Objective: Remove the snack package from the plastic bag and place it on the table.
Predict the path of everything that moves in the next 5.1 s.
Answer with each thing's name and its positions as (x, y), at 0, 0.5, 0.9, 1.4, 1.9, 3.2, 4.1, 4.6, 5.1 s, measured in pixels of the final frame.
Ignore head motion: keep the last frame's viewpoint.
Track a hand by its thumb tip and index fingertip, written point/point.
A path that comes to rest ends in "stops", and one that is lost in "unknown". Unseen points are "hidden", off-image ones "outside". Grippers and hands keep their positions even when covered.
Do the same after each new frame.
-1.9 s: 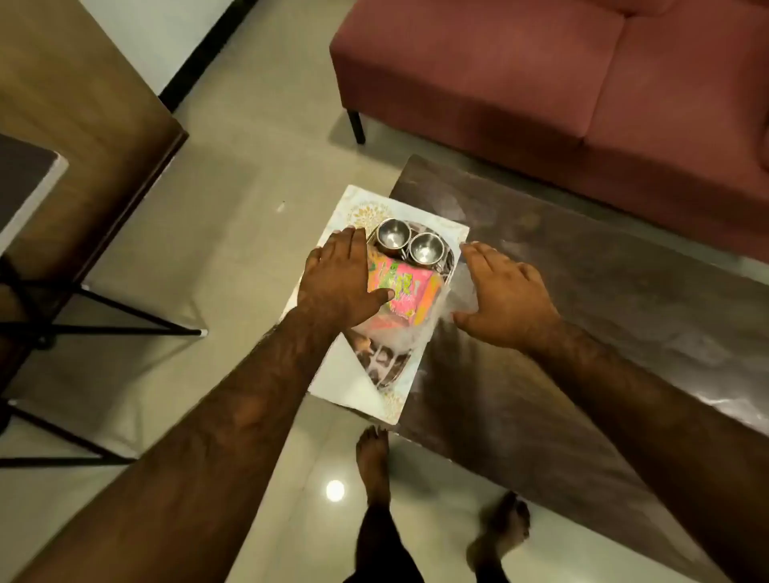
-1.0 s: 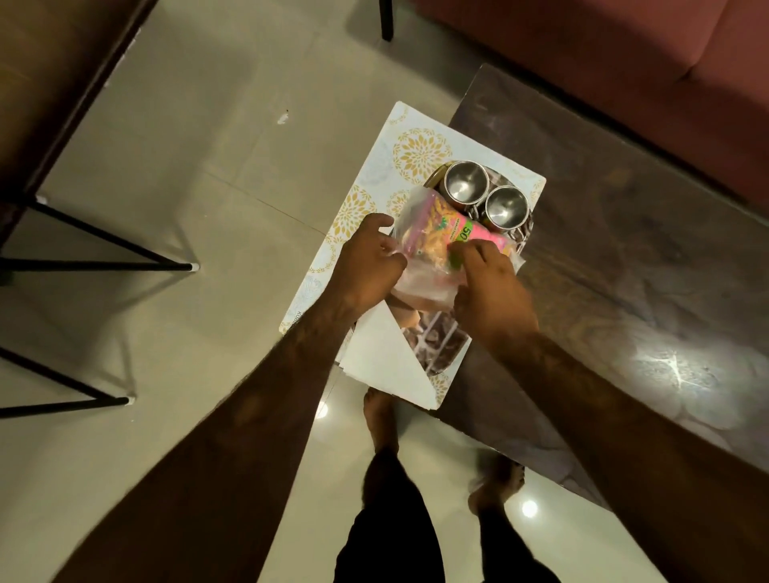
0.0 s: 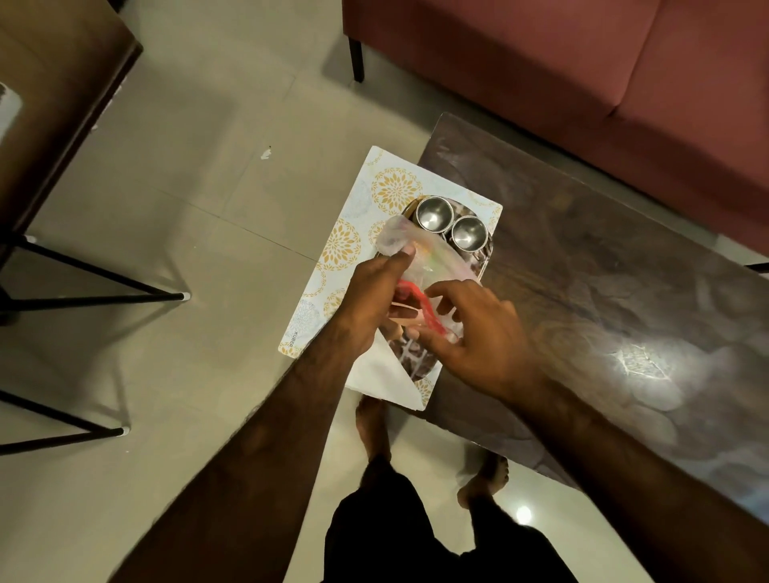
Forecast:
clear plastic bag with red rim: (427, 274) (438, 279) (435, 269) (455, 240) (460, 234) (450, 266) (401, 271) (391, 270) (422, 282)
pink snack packet: (430, 252) (430, 290) (419, 291) (430, 272) (423, 271) (421, 269) (542, 301) (500, 306) (507, 303)
left hand: (413, 248)/(422, 269) (398, 298)/(394, 299) (402, 229)/(378, 237) (381, 280)/(396, 237) (394, 285)/(406, 275) (403, 293)/(423, 281) (383, 304)/(399, 272) (385, 316)/(398, 279) (399, 321)/(417, 283)
right hand: (422, 319)/(429, 294) (475, 265)/(459, 263) (487, 267)/(486, 261) (527, 270)/(512, 223) (418, 276)/(426, 265) (428, 287)/(461, 246) (539, 298)/(545, 286) (497, 302)/(501, 297) (583, 286)/(576, 255)

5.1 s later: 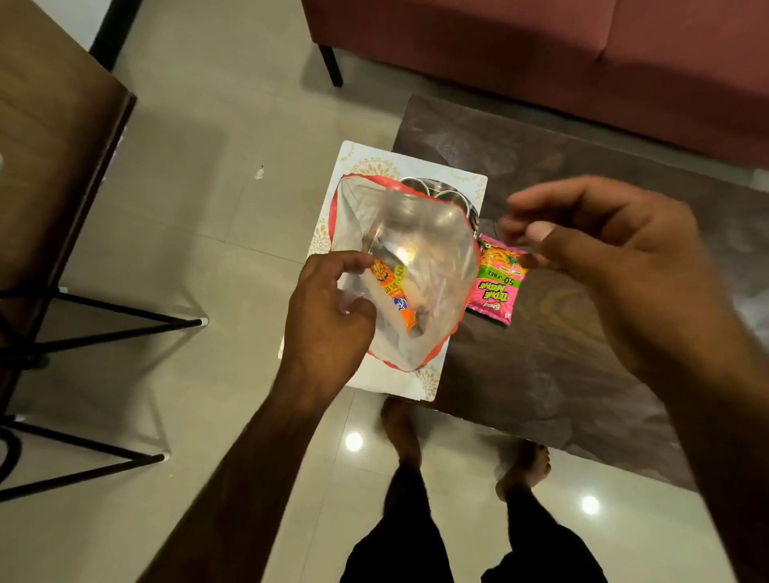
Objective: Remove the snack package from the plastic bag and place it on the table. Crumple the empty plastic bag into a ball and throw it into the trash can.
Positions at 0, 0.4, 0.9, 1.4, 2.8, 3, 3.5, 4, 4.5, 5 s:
clear plastic bag with red rim: (406, 267) (382, 241) (388, 301) (396, 310) (367, 303) (360, 299) (375, 291) (430, 373) (477, 412) (486, 411)
orange snack packet: (393, 290) (398, 311) (387, 292) (395, 322) (571, 278) (540, 324) (475, 333) stops
left hand: (363, 304)/(373, 261) (346, 305)/(357, 261) (343, 322)/(350, 281) (360, 320)/(375, 280) (278, 313)/(262, 319) (277, 326)/(279, 327) (297, 337)/(311, 345) (345, 361)/(345, 348) (484, 349)/(471, 315) (451, 349)/(471, 343)
right hand: (531, 229)/(513, 194) (366, 272)/(372, 276) (376, 304)/(388, 287) (364, 290)/(356, 293) (558, 277)/(570, 260) (531, 323)/(544, 310) (476, 340)/(488, 328) (480, 365)/(506, 290) (466, 371)/(479, 313) (461, 475)/(498, 317)

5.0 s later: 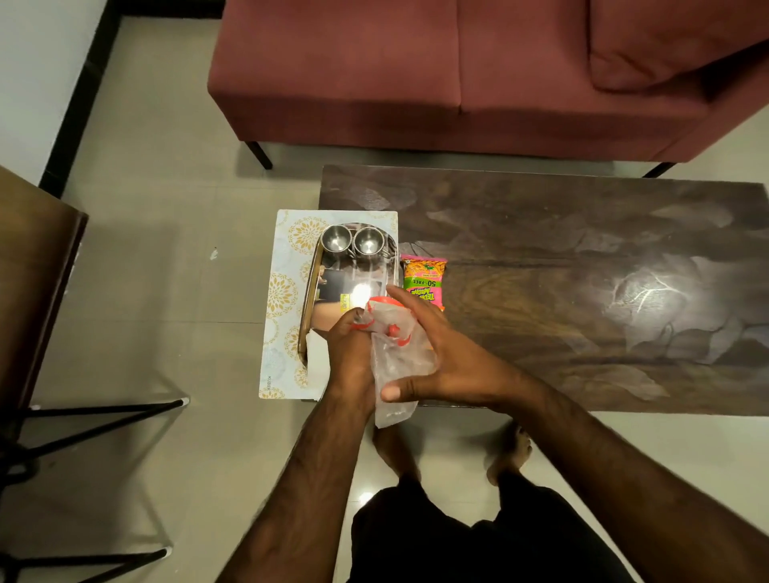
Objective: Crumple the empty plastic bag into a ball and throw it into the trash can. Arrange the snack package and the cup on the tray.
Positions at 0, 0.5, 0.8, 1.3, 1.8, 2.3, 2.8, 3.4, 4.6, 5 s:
clear plastic bag with red rim: (398, 355) (490, 336) (645, 351) outside outside outside outside outside hidden hidden
left hand: (374, 327)/(383, 317) (488, 305)/(490, 291) (649, 364)/(649, 324) outside outside outside outside outside (600, 307)/(576, 293) (439, 330)/(428, 319)
right hand: (384, 393)/(388, 292) (499, 346)/(495, 325) (639, 370)/(639, 332) outside outside outside outside outside (630, 314)/(630, 288) (479, 320)/(473, 305)

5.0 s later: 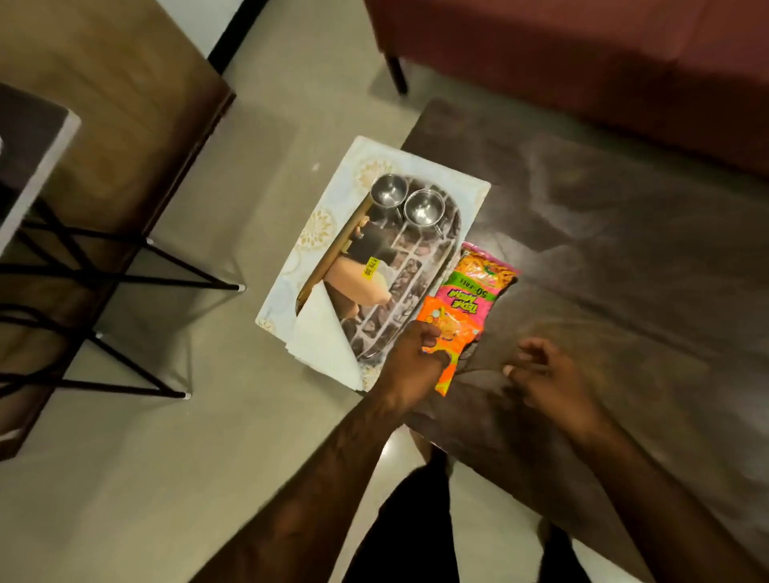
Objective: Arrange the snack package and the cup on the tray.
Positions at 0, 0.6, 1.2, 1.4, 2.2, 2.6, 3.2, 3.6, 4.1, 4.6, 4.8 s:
pink snack packet: (476, 286) (476, 286) (476, 286) (473, 287) (404, 286) (407, 286) (389, 291) (390, 302) (396, 304) (406, 306) (410, 305)
orange snack packet: (447, 337) (444, 339) (378, 276) (366, 268) (364, 256) (358, 255) (358, 250) (372, 256) stops
white floral placemat: (367, 262) (367, 262) (367, 262) (367, 262) (367, 262) (367, 262) (367, 262) (367, 262) (374, 268) (348, 243) (325, 233)
left hand: (444, 358)/(439, 337) (421, 353)/(422, 335) (371, 278)/(366, 262) (359, 268)/(347, 244) (348, 253)/(335, 226) (321, 246)/(325, 236) (326, 245)/(318, 234) (366, 271)/(346, 239) (307, 255)/(292, 243) (293, 238)/(287, 230) (272, 228)/(266, 216)
right hand: (507, 372)/(513, 348) (441, 349)/(445, 344) (468, 290)/(487, 302) (465, 277)/(474, 286) (399, 282)/(415, 281) (427, 277)/(433, 288) (413, 289)/(415, 286) (401, 276)/(407, 280) (399, 275)/(415, 280) (408, 280)/(421, 283) (410, 279)/(423, 284)

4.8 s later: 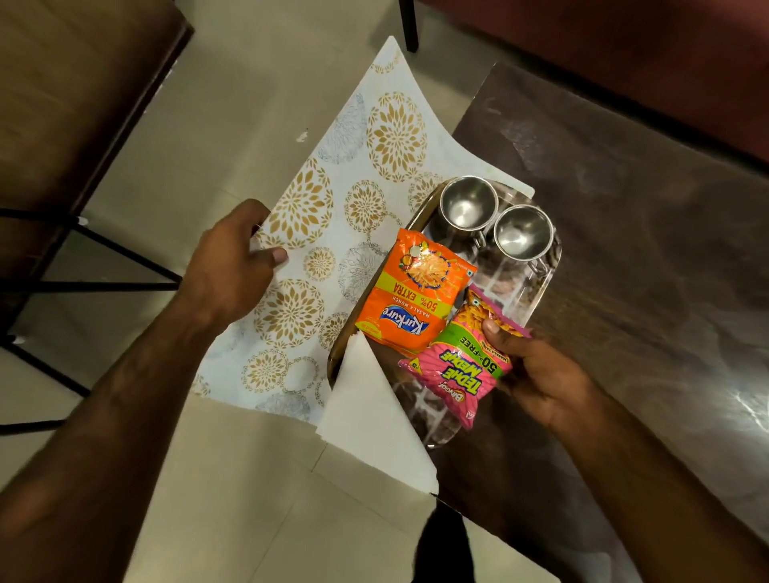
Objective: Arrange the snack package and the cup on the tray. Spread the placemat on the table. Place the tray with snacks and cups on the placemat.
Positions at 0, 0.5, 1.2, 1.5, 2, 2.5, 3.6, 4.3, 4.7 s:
white floral placemat: (354, 252) (278, 236) (385, 221) (646, 340) outside outside outside outside outside
steel tray: (446, 313) (457, 311) (484, 296) stops
left hand: (285, 249)/(277, 233) (160, 174)/(157, 147) unknown
right hand: (483, 328)/(482, 323) (502, 310)/(491, 323) unknown

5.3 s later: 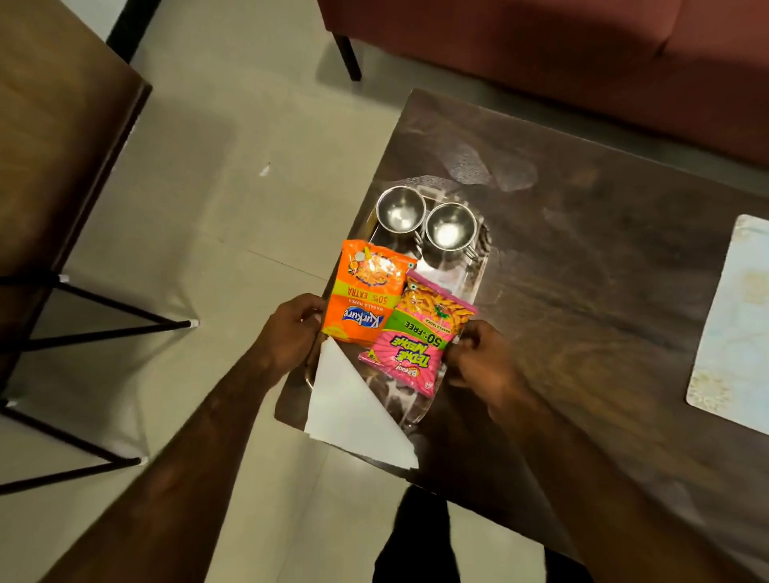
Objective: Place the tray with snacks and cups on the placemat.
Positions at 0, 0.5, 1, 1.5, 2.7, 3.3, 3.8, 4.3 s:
pink snack packet: (419, 333) (419, 333) (419, 333) (419, 333) (419, 333) (522, 368) (415, 329) (430, 300)
orange snack packet: (368, 291) (368, 291) (368, 291) (368, 291) (458, 340) (395, 338) (327, 331) (298, 314)
steel tray: (400, 307) (404, 309) (478, 330) (515, 359) (506, 349) stops
left hand: (315, 312)/(329, 312) (329, 320)/(341, 315) (310, 328)/(320, 322) (337, 307)/(345, 301) (440, 332)/(440, 321) (378, 326)/(400, 309) (313, 314)/(322, 305) (377, 308)/(366, 273)
right hand: (445, 351)/(450, 338) (454, 348)/(440, 327) (540, 385)/(524, 374) (575, 415)/(552, 396) (582, 372)/(579, 391) (522, 371)/(531, 376) (411, 330)/(423, 325) (536, 344)/(532, 325)

